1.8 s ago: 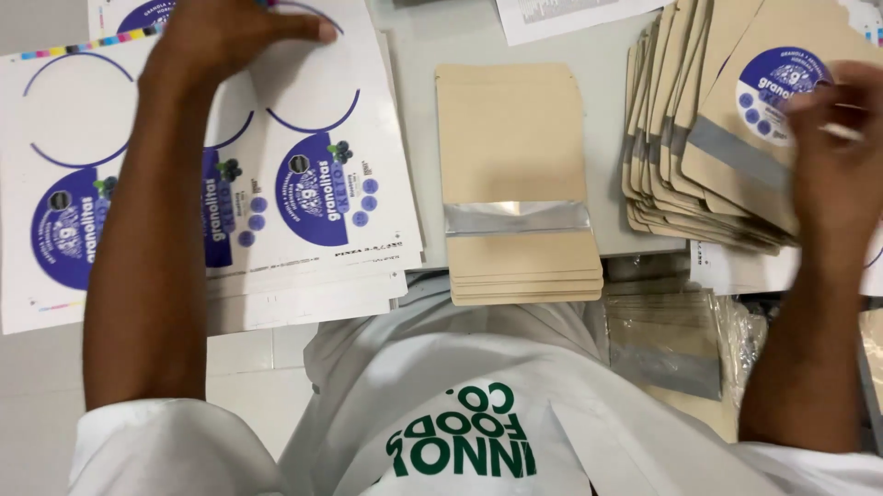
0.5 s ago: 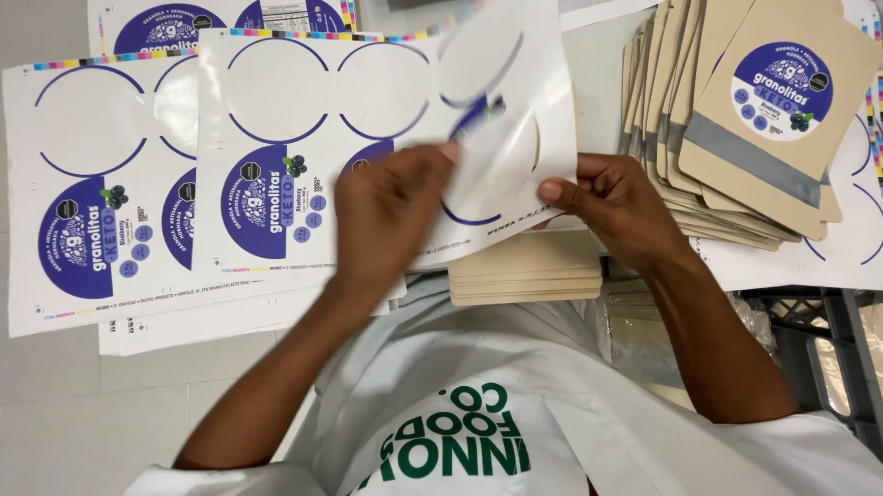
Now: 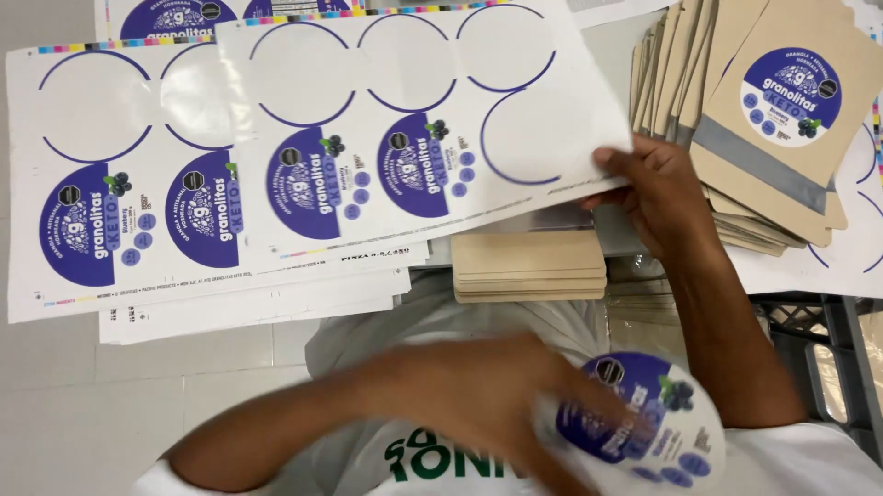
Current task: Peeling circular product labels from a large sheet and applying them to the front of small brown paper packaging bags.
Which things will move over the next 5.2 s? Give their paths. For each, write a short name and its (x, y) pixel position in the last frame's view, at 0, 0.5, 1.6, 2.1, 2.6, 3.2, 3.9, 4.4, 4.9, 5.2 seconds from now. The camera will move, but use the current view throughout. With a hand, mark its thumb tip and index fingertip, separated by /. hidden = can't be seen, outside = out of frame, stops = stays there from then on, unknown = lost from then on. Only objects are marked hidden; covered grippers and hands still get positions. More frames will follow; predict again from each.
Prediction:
white label backing sheet: (421, 127) (465, 116) (474, 110) (574, 47) hidden hidden hidden hidden hidden hidden
round purple granola label: (425, 164) (455, 151) (469, 431) stops
round purple granola label: (319, 183) (346, 205) (415, 187) (442, 93) (331, 32) (531, 115) (517, 141) (512, 143) (539, 129) (791, 46)
brown paper bag: (527, 251) (527, 251) (527, 251) (527, 251) (527, 251) (527, 251) (527, 251) (527, 251) (541, 142) (775, 94)
left hand: (583, 446)/(618, 389) (493, 183)/(484, 160) (459, 222)/(434, 181) (401, 97)/(410, 112) (291, 30)/(309, 36) (502, 128)/(469, 141) (477, 152)/(455, 153) (466, 108)/(434, 78) (462, 75)/(436, 13) (482, 375)/(483, 346)
right hand: (605, 150)/(587, 145) (511, 175)/(500, 166) (493, 203)/(489, 167) (545, 126)/(549, 130) unknown

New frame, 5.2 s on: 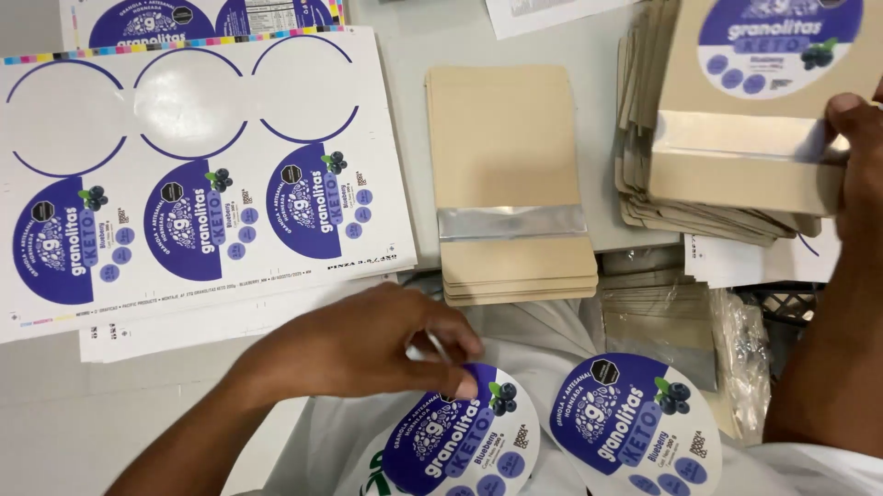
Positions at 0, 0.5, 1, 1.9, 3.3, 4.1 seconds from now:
round purple granola label: (635, 427) (635, 427) (635, 427) (635, 427) (519, 209) (509, 153)
round purple granola label: (462, 434) (486, 297) (513, 129) (753, 55) stops
round purple granola label: (773, 34) (760, 74) (760, 74) (760, 74) hidden hidden
left hand: (474, 383)/(476, 351) (490, 225)/(508, 207) (478, 153)/(450, 156) (458, 113)/(431, 75) (525, 183)/(555, 126) (465, 161)/(449, 165)
right hand: (837, 107)/(853, 99) (564, 207)/(532, 201) (530, 164)/(547, 173) (464, 192)/(488, 115) (562, 200)/(574, 196) (538, 166)/(554, 172)

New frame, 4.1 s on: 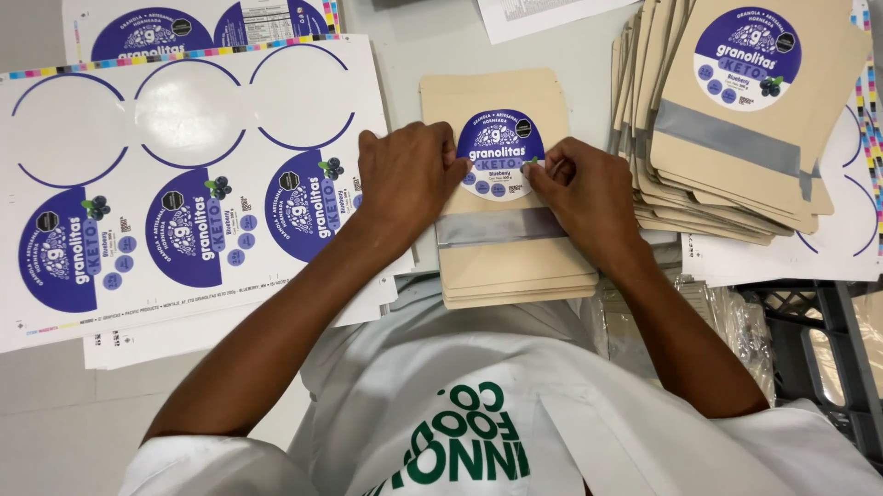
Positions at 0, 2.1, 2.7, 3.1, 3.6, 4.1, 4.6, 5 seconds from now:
white label backing sheet: (196, 182) (324, 140) (374, 146) (431, 132) (459, 117) (481, 98) (485, 101) (506, 8)
round purple granola label: (499, 156) (805, 65) stops
round purple granola label: (317, 205) (440, 156) (402, 96) (615, 431) stops
round purple granola label: (201, 226) (211, 213) (253, 224) (325, 212) (350, 216) (402, 183) (407, 165) (379, 62)
round purple granola label: (79, 248) (341, 196) (376, 192) (432, 176) (446, 162) (455, 436) (439, 438) (439, 438)
right hand: (532, 168)/(547, 174) (490, 185)/(484, 176) (543, 186)/(530, 180) (614, 147)/(581, 142) (509, 194)/(495, 177) (570, 157)/(558, 153) (468, 185)/(459, 168) (533, 89)/(531, 93)

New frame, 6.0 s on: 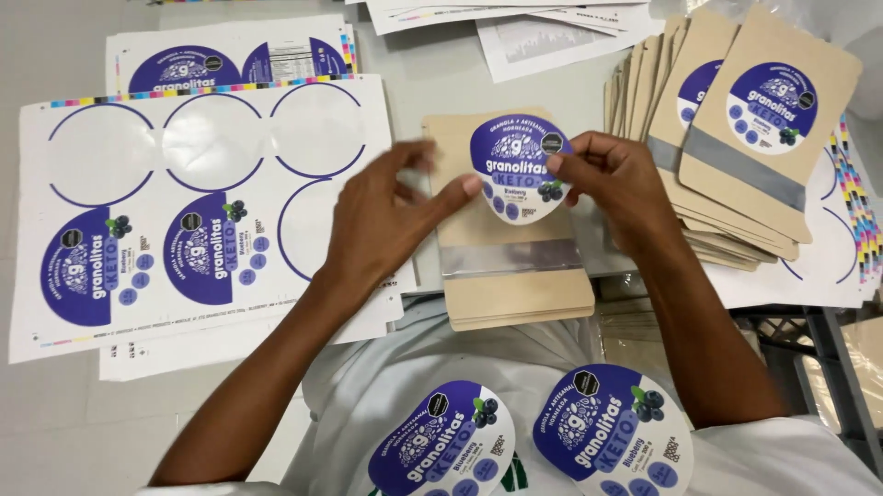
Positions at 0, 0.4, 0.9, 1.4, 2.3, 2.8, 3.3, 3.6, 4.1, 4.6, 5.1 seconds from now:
round purple granola label: (613, 435) (613, 435) (613, 435) (613, 435) (613, 435) (613, 435) (613, 435) (613, 435) (613, 435) (613, 435) (600, 300)
round purple granola label: (521, 168) (511, 183) (688, 105) stops
round purple granola label: (441, 444) (441, 444) (441, 444) (441, 444) (428, 361) (507, 169) (496, 179) (491, 184) (491, 184) (557, 121) (716, 99)
brown paper bag: hidden hidden hidden hidden (501, 208) (501, 208) (501, 208) (501, 208) (501, 208) (566, 140) (745, 120)
left hand: (478, 193)/(436, 150) (471, 199)/(453, 208) (458, 192)/(437, 167) (449, 160)/(428, 117) (445, 288)/(459, 283) (481, 185)/(450, 188) (453, 183)/(443, 189) (453, 180)/(425, 161) (454, 162)/(434, 102) (467, 102)/(434, 36) (571, 254)/(578, 246)
right hand: (548, 163)/(552, 172) (536, 198)/(544, 171) (537, 202)/(550, 167) (486, 288)/(468, 226) (630, 155)/(629, 151) (524, 176)/(534, 187) (519, 197)/(536, 204) (521, 196)/(548, 189) (469, 277)/(456, 209) (647, 169)/(653, 174) (771, 128)/(768, 123)

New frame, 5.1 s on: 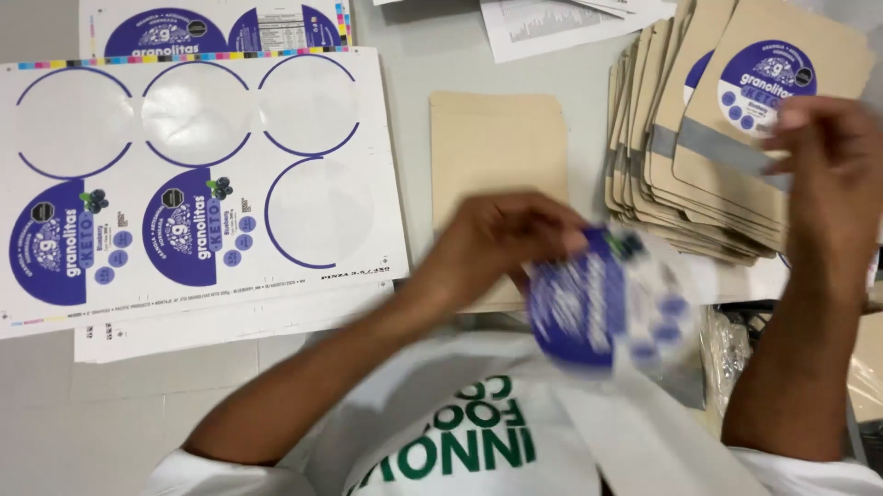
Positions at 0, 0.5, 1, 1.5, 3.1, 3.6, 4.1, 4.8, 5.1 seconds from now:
white label backing sheet: (196, 182) (196, 182) (196, 182) (196, 182) (412, 81) (454, 111) (440, 84) (447, 103) (552, 81)
round purple granola label: (611, 299) (515, 165) (501, 175) (793, 111) stops
round purple granola label: (197, 226) (197, 226) (197, 226) (197, 226) (390, 112) (450, 143) (339, 48) (609, 424) (609, 424)
round purple granola label: (72, 241) (72, 241) (72, 241) (72, 241) (287, 161) (344, 194) (370, 177) (384, 173) (441, 139)
left hand: (577, 247)/(584, 239) (482, 165)/(455, 161) (455, 173)/(447, 179) (453, 145)/(441, 98) unknown
right hand: (788, 122)/(785, 117) (544, 177)/(552, 189) (534, 187)/(545, 193) (463, 225)/(457, 166) (467, 225)/(457, 185) (500, 171)/(487, 167) (527, 156)/(581, 201) (451, 187)/(451, 179) (483, 169)/(488, 149)

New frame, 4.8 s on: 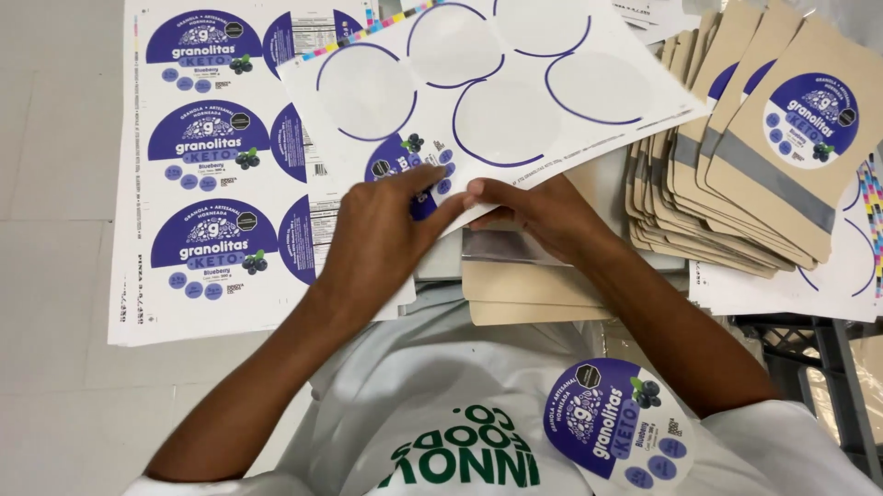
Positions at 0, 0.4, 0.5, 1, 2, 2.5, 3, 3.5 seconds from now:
white label backing sheet: (476, 103) (585, 82) (603, 52) hidden hidden hidden hidden hidden
round purple granola label: (410, 171) (470, 137) (455, 93) (368, 41) (542, 162) (536, 174) (526, 179) (526, 179)
left hand: (473, 199)/(446, 167) (470, 168)/(480, 157) (419, 103)/(427, 93) (339, 49)/(345, 35) (503, 169)/(481, 182) (494, 178)/(476, 189) (481, 160)/(465, 97) (482, 159)/(471, 97)
right hand: (471, 188)/(471, 180) (504, 170)/(510, 151) (531, 129)/(539, 123) outside (566, 186)/(582, 159) (568, 197)/(584, 158) (555, 198)/(555, 156) (532, 262)/(527, 203)

